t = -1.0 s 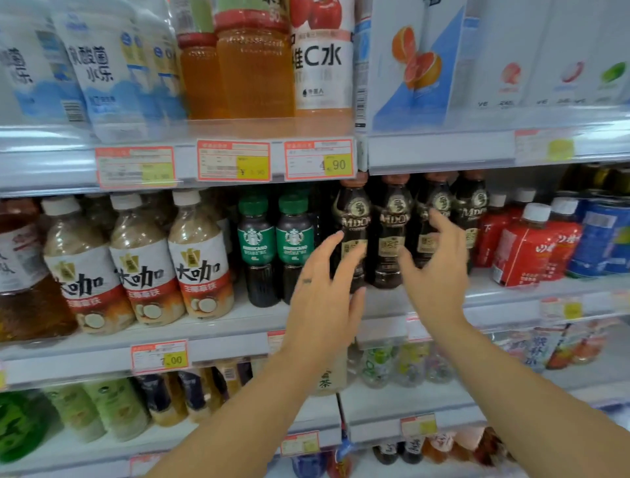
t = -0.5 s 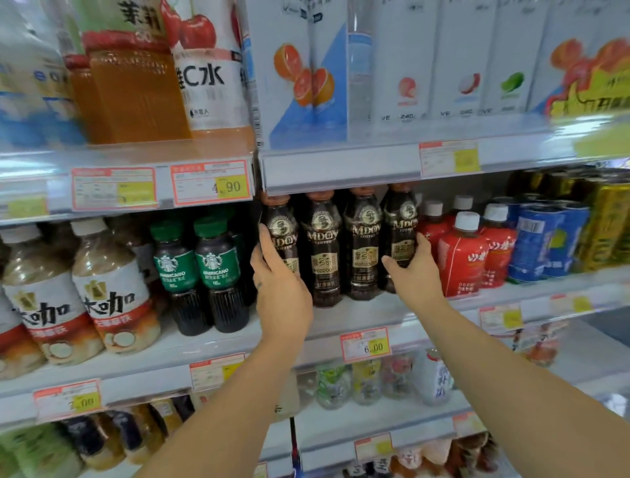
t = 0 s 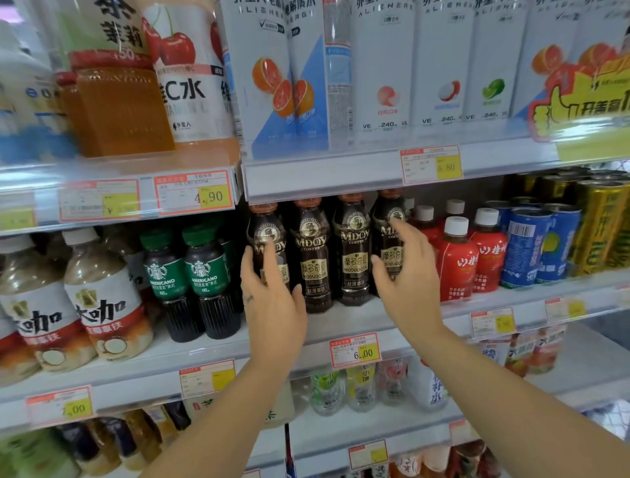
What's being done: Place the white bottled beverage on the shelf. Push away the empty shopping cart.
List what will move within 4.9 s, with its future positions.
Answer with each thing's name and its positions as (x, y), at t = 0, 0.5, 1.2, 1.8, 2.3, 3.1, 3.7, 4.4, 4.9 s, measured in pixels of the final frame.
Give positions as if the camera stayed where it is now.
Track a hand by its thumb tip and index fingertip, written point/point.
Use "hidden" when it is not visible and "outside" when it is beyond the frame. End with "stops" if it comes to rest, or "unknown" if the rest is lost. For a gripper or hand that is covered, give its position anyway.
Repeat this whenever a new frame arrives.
left hand: (296, 284)/(270, 237) (307, 295)/(306, 248) (280, 289)/(249, 253) (283, 318)/(268, 274) (168, 328)/(140, 288) (177, 325)/(138, 279) outside unknown
right hand: (377, 254)/(393, 217) (346, 237)/(338, 200) (357, 271)/(368, 235) (323, 298)/(330, 275) (199, 308)/(233, 267) (201, 315)/(225, 271) outside unknown

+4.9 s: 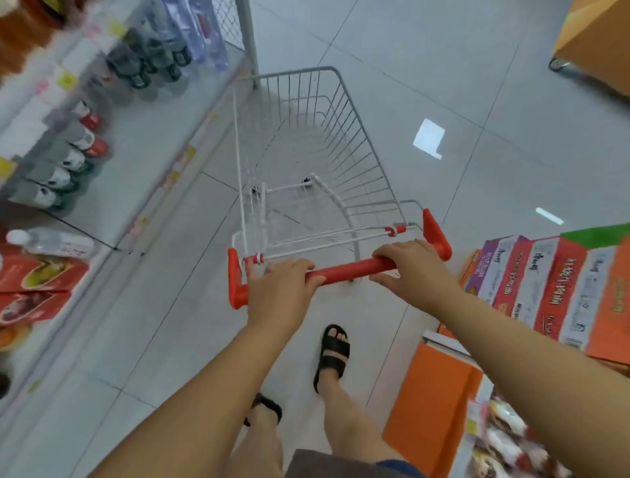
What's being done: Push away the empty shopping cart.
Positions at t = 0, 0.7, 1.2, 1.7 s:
white wire shopping cart with red handle: (310, 187) (550, 103) outside outside
left hand: (322, 270)/(313, 260) (489, 124)/(481, 122) (573, 76)/(562, 84) outside
right hand: (366, 273)/(370, 256) (529, 169)/(526, 177) (580, 125)/(573, 141) outside/(625, 145)

